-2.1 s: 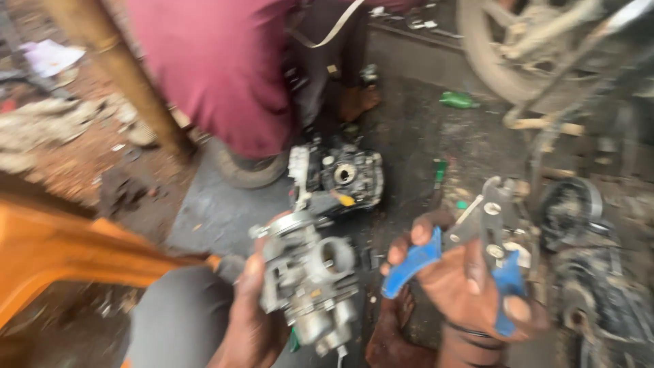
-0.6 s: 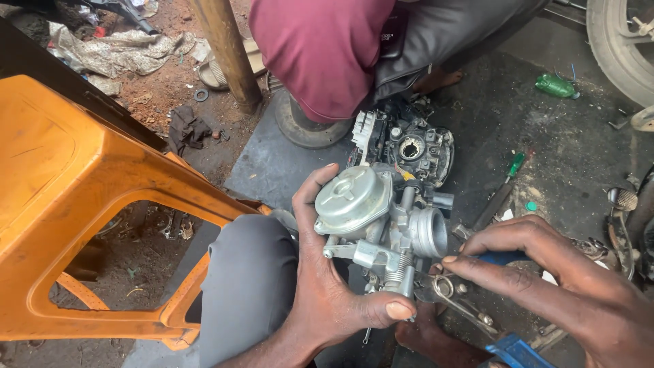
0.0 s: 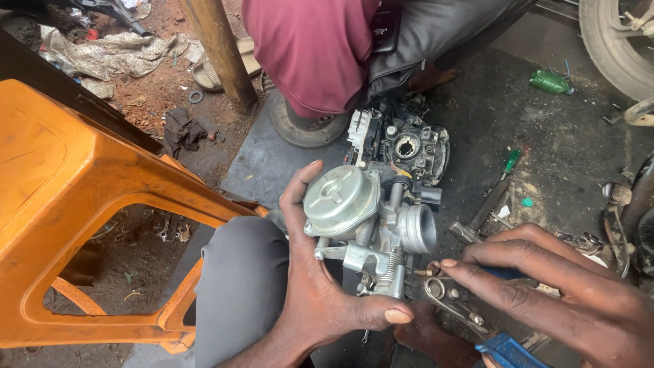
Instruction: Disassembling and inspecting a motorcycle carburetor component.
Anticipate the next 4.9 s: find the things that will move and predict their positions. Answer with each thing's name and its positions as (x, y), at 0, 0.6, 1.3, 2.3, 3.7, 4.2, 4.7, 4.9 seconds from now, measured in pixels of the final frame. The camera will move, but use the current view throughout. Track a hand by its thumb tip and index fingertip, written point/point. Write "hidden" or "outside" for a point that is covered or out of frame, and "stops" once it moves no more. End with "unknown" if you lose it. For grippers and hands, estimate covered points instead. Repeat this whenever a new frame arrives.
silver motorcycle carburetor: (370, 230) (379, 244) (398, 258) (422, 267) (437, 295) (426, 284) (430, 265) (427, 274)
blue-handled pliers: (476, 312) (467, 324) (481, 334) (498, 333) (513, 358) (500, 328) (504, 317) (500, 318)
left hand: (402, 316)/(316, 165) (365, 316)/(333, 174) (365, 287)/(375, 204) (406, 295)/(414, 213) (417, 321)/(444, 237) (415, 267)/(416, 221) (468, 308)/(406, 186) (467, 304)/(432, 202)
right hand: (503, 359)/(456, 268) (483, 346)/(445, 291) (496, 350)/(463, 290) (514, 348)/(504, 293) outside/(524, 319) (488, 346)/(488, 278) (484, 340)/(487, 260) (478, 343)/(484, 264)

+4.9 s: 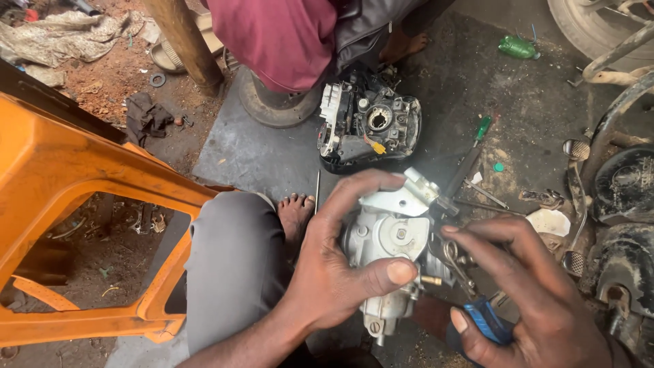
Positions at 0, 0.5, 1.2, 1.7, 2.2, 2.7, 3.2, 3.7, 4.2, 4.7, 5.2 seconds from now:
silver motorcycle carburetor: (393, 250) (395, 263) (397, 266) (402, 267) (409, 269) (413, 284) (416, 287) (408, 290) (405, 297) stops
blue-handled pliers: (470, 286) (466, 295) (473, 297) (475, 296) (479, 290) (488, 316) (486, 319) (478, 311) stops
left hand: (431, 277)/(397, 178) (427, 287)/(400, 197) (384, 295)/(402, 186) (400, 299)/(395, 205) (421, 307)/(401, 197) (440, 353)/(441, 263) (438, 352)/(453, 264) (440, 362)/(434, 268) outside/(436, 287) (444, 367)/(432, 279) outside/(438, 281)
right hand: (450, 313)/(453, 236) (449, 316)/(457, 249) (451, 318)/(456, 249) (453, 321)/(460, 249) (458, 313)/(459, 243) (474, 342)/(465, 268) (468, 348)/(454, 272) (468, 343)/(452, 268) (467, 343)/(455, 275) stops

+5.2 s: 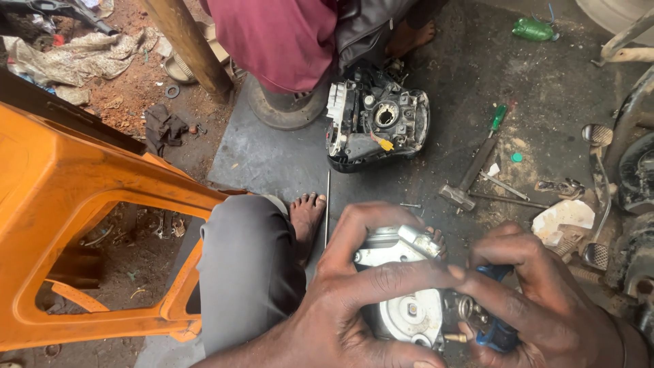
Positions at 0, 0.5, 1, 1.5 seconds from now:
silver motorcycle carburetor: (403, 298) (394, 285) (379, 258) (366, 232)
blue-handled pliers: (478, 315) (464, 294) (483, 320) hidden
left hand: outside/(436, 283) (430, 313)/(407, 249) (410, 277)/(383, 207) (355, 241)/(344, 196)
right hand: (473, 344)/(454, 278) (450, 324)/(440, 247) (473, 345)/(432, 241) (445, 217)/(427, 192)

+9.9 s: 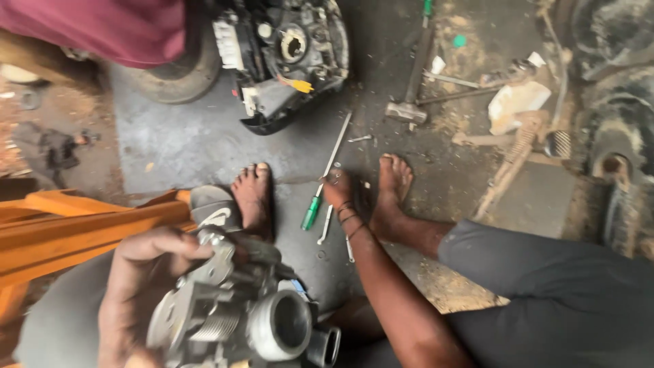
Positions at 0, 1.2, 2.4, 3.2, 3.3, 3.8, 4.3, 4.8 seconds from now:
silver motorcycle carburetor: (240, 312) (343, 196) (341, 227) (341, 228) (339, 229) (316, 216) (294, 201) (281, 185)
left hand: (157, 323)/(178, 248) outside/(321, 65) (336, 355)/(334, 187) (329, 349)/(329, 201) (326, 345)/(326, 201) (317, 322)/(288, 179) (202, 317)/(248, 115) (77, 250)/(235, 96)
right hand: (319, 174)/(325, 171) (361, 289)/(404, 105) (348, 280)/(387, 121) (356, 289)/(389, 122) (349, 293)/(390, 119) (364, 303)/(400, 102) (359, 305)/(382, 123) (371, 292)/(388, 136)

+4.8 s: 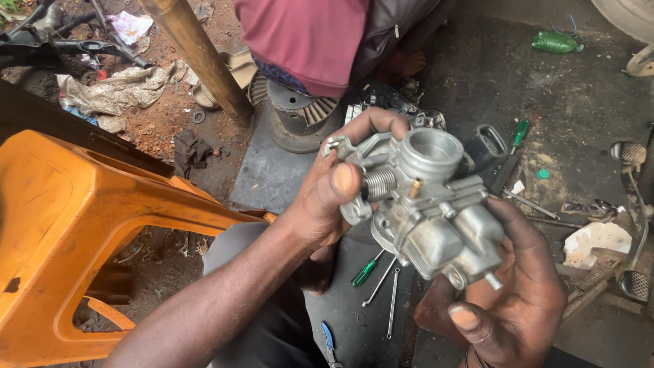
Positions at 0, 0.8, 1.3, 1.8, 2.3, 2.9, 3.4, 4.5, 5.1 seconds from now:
silver motorcycle carburetor: (421, 202) (424, 199) (411, 185) (439, 220) (440, 220) (393, 153) (409, 161) (413, 202) (419, 222)
red-handled combination pliers: hidden hidden hidden (464, 106) (488, 136) (503, 263) (493, 294) (471, 310) (472, 332)
left hand: (351, 180)/(408, 141) (384, 214)/(405, 147) (399, 208)/(399, 150) (434, 247)/(432, 188) (443, 263)/(440, 193) (399, 233)/(385, 126) (404, 249)/(403, 144) (400, 278)/(413, 184) (400, 310)/(423, 220)
right hand: (462, 301)/(494, 205) (529, 101)/(513, 81) (520, 107)/(524, 92) (449, 139)/(487, 118) (462, 149)/(460, 133) (541, 297)/(503, 293) (538, 330)/(508, 319) (520, 351)/(480, 352) (517, 347)/(487, 338)

